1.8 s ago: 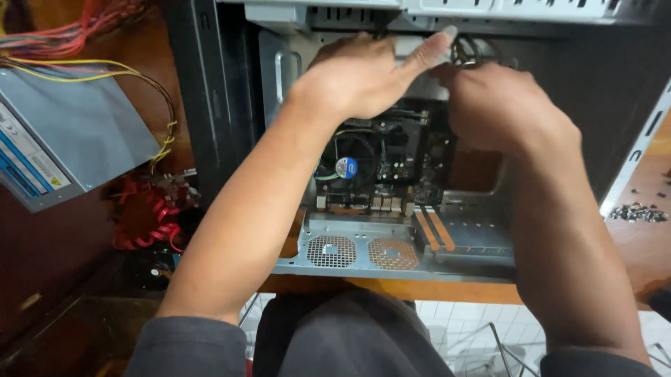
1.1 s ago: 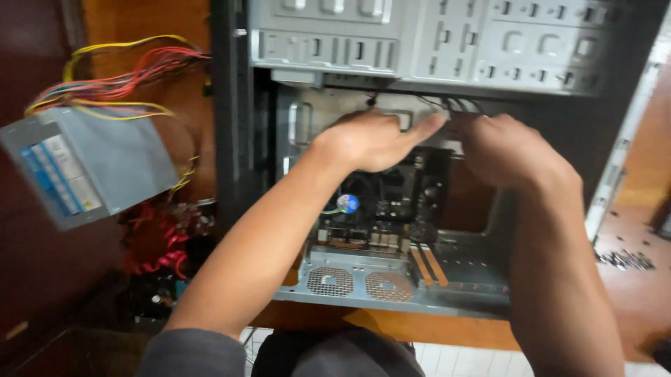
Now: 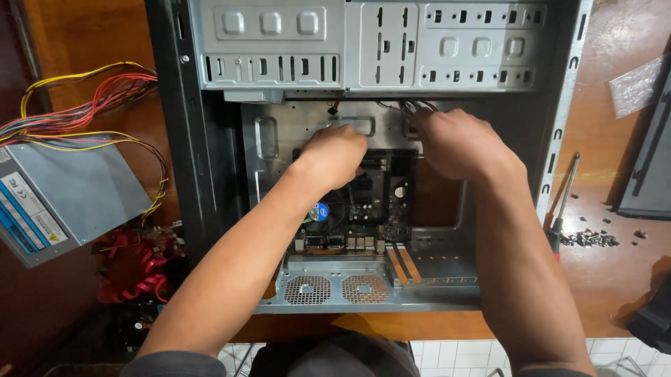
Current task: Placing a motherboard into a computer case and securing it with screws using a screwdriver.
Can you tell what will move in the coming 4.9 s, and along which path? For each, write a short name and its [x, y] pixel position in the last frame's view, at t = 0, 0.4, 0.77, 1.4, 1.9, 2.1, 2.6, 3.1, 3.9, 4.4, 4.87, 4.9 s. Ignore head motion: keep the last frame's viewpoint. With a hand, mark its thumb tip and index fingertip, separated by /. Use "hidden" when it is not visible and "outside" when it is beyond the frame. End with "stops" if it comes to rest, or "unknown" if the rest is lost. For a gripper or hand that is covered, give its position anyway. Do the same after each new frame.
left hand: [357, 171]/[349, 160] [356, 171]/[348, 160] [356, 171]/[348, 162] [348, 163]/[344, 164] [344, 158]/[344, 166] [346, 157]/[346, 164] [348, 156]/[347, 167] [351, 150]/[354, 164] [345, 152]/[357, 156] [342, 154]/[359, 154] [345, 160]/[353, 158] [348, 162]/[354, 157]
right hand: [434, 132]/[428, 136] [435, 134]/[427, 134] [432, 132]/[429, 138] [423, 134]/[423, 137] [419, 149]/[417, 149] [416, 150]/[413, 151] [390, 161]/[396, 160] [380, 160]/[393, 156] [384, 162]/[390, 153] [381, 160]/[390, 156] [387, 155]/[390, 157] [386, 154]/[392, 158]

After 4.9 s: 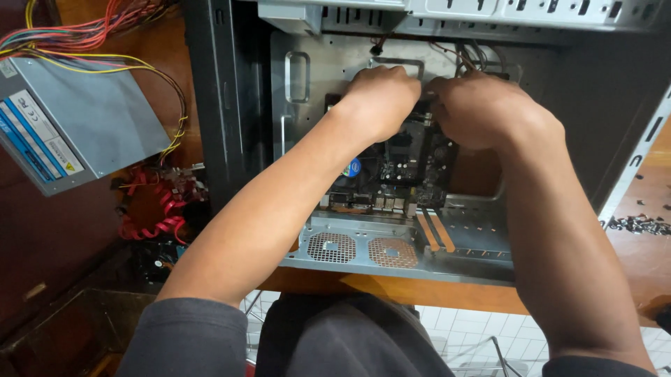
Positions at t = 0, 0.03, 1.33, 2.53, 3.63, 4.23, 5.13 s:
left hand: [384, 112]/[394, 111] [387, 115]/[394, 110] [383, 110]/[387, 107] [374, 108]/[382, 97] [389, 110]/[399, 107] [397, 114]/[400, 106] [404, 109]/[401, 110]
right hand: [440, 107]/[440, 111] [440, 106]/[442, 113] [390, 188]/[405, 87] [385, 191]/[395, 90] [433, 214]/[393, 191] [423, 211]/[393, 194] [392, 184]/[393, 188]

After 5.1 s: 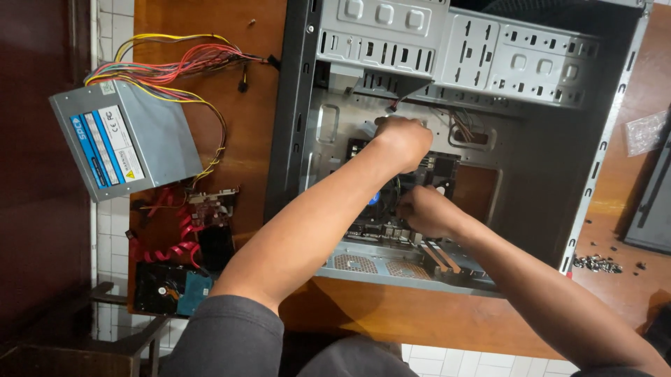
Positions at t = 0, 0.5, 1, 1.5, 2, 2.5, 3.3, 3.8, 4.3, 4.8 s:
small screw: hidden hidden hidden hidden hidden hidden hidden [570, 268] [564, 262] [528, 204]
left hand: [408, 154]/[406, 155] [410, 161]/[407, 155] [413, 161]/[405, 151] [416, 163]/[407, 146] [421, 165]/[401, 152] [422, 164]/[406, 144] [431, 166]/[414, 143] [427, 168]/[411, 143] [427, 163]/[412, 140] [460, 146]/[440, 129]
right hand: [400, 212]/[399, 218] [406, 214]/[404, 214] [401, 216]/[398, 217] [396, 212]/[395, 213] [399, 217]/[401, 216] [438, 212]/[443, 210] [544, 282]/[560, 286] [539, 279]/[559, 285] [558, 263]/[565, 269] [648, 236]/[636, 243]

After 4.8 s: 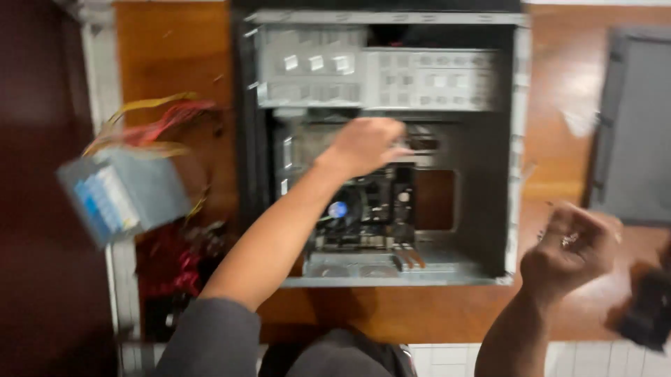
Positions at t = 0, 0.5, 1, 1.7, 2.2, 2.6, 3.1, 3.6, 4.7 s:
red-handled screwdriver: [527, 171] [527, 171] [527, 171] [526, 174] [630, 200] [534, 34] [517, 29] [508, 100] [530, 104]
small screw: [487, 195] [409, 124] [402, 132] hidden hidden hidden hidden [386, 90] [390, 96]
left hand: [410, 153]/[392, 141] [413, 131]/[403, 125] [401, 138]/[390, 137] [404, 136]/[385, 148] [407, 135]/[395, 141] [399, 116]/[393, 117] [380, 90]/[378, 89] [385, 91]/[385, 90] [390, 98]/[387, 97]
right hand: [570, 209]/[561, 217] [410, 120]/[415, 126] [398, 137]/[406, 139] [499, 245]/[497, 243] [655, 212]/[624, 197] [506, 86]/[552, 55] [497, 90]/[548, 73] [591, 90]/[570, 96] [624, 89]/[588, 100]

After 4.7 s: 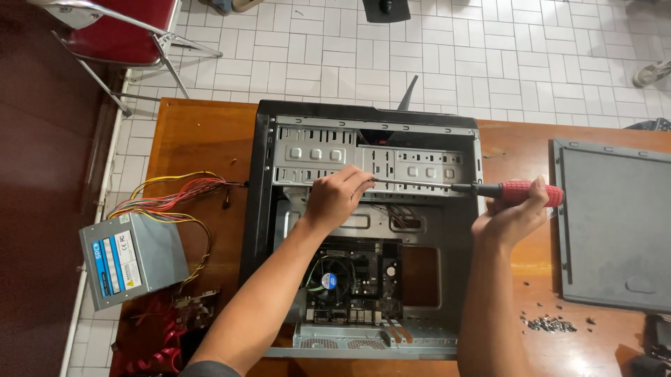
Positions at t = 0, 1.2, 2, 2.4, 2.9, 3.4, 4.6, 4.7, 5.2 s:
red-handled screwdriver: [484, 190] [487, 192] [491, 194] [502, 195] [483, 210] [456, 214] [440, 218] [439, 217] [433, 223]
small screw: [374, 179] [375, 182] [377, 187] [390, 203] [394, 223] [404, 234] hidden hidden hidden
left hand: [375, 181]/[372, 180] [376, 185]/[372, 182] [378, 190]/[373, 188] [389, 206]/[382, 206] [403, 247]/[393, 217] [376, 259]/[371, 226] stops
right hand: [543, 180]/[523, 188] [543, 183]/[528, 195] [544, 187]/[532, 199] [537, 179]/[526, 188] [494, 193]/[492, 196] [451, 204]/[458, 207] [424, 211]/[438, 208] [424, 212]/[447, 191] [440, 215]/[441, 205]

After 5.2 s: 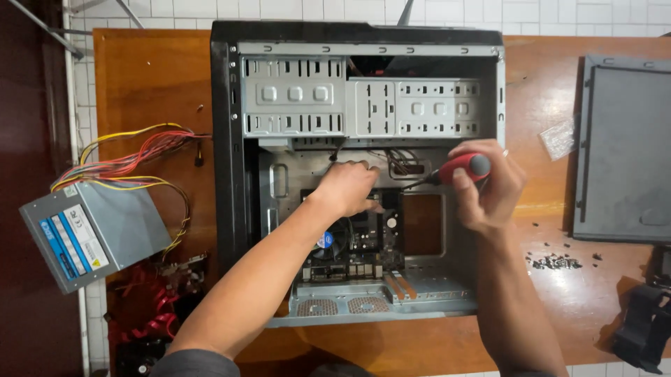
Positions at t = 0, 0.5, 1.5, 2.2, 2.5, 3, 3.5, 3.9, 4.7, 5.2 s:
red-handled screwdriver: [442, 175] [437, 183] [444, 190] [441, 187] [442, 189] [439, 187] [437, 182] [437, 186] [439, 192] [433, 191]
left hand: [376, 210]/[369, 177] [380, 209]/[368, 178] [381, 219]/[361, 198] [381, 221]/[363, 198] [380, 219]/[361, 200] [380, 222]/[362, 197] [380, 217]/[368, 185] [381, 217]/[368, 182] stops
right hand: [454, 167]/[455, 154] [477, 180]/[466, 163] [485, 191]/[465, 167] [485, 179]/[472, 164] [471, 176]/[476, 166] [457, 176]/[479, 166] [464, 168]/[467, 162] [464, 175]/[477, 173] [489, 183]/[478, 176] [459, 181]/[473, 172]

